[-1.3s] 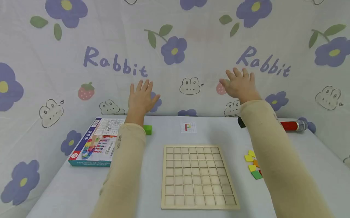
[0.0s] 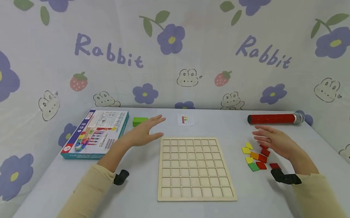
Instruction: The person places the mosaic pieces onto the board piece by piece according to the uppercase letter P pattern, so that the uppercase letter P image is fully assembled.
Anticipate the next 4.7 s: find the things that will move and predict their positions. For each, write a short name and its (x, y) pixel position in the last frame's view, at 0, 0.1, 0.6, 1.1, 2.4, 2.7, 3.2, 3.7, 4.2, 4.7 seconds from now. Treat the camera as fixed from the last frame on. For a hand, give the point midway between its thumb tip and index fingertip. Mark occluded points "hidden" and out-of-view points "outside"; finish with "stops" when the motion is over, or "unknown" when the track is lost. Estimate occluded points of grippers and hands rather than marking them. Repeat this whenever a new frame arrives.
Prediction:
yellow square tile: (249, 145) (249, 145) (249, 145) (248, 145) (231, 139) (216, 141) (201, 145) (198, 147) stops
left hand: (169, 124) (170, 129) (171, 143) (175, 146) stops
right hand: (252, 126) (250, 129) (243, 138) (242, 139) (227, 135) (216, 137) (201, 141) (198, 142) (199, 141) (211, 133)

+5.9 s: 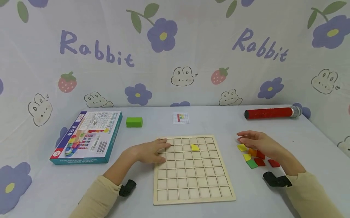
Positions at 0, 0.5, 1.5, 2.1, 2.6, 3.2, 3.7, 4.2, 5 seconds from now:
orange square tile: (252, 152) (252, 152) (251, 149) (242, 139) (217, 141) (195, 145) (190, 146) (187, 146) (187, 147)
right hand: (236, 134) (242, 139) (243, 145) (237, 135) (216, 136) (197, 139) (192, 140) stops

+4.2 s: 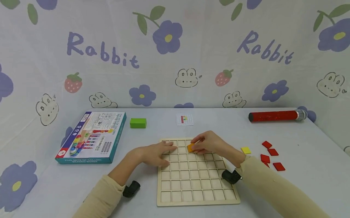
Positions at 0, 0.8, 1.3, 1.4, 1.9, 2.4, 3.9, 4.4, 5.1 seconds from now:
red square tile: (279, 167) (279, 167) (279, 167) (279, 167) (279, 167) (281, 168) (261, 154) (223, 149) (194, 147)
right hand: (193, 142) (194, 140) (218, 132) (225, 131) (252, 134) (270, 148) (253, 148) (221, 144) (195, 141)

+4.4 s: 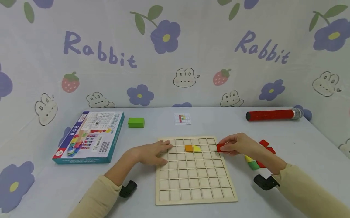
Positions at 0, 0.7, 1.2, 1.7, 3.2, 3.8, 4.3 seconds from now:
red square tile: (221, 148) (192, 146) (182, 148) stops
right hand: (219, 143) (193, 140) (184, 142) (183, 142) (239, 133) (250, 145) (254, 155)

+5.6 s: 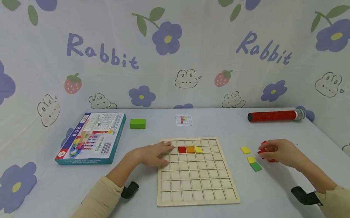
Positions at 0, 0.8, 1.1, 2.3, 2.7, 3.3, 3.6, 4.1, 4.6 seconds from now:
red square tile: (262, 154) (220, 152) (203, 154) (183, 157) stops
right hand: (254, 149) (217, 147) (202, 148) (187, 148) (210, 142) (254, 139) (268, 142) (263, 147) (258, 151)

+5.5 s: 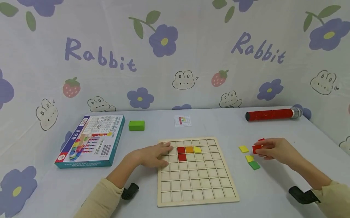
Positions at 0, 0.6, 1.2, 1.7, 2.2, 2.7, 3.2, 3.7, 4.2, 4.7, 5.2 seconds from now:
red square tile: (257, 149) (226, 155) (198, 161) (185, 164) stops
right hand: (250, 146) (223, 149) (198, 154) (187, 157) (187, 156) (207, 147) (236, 136) (257, 132) (263, 134) (260, 141) (257, 141)

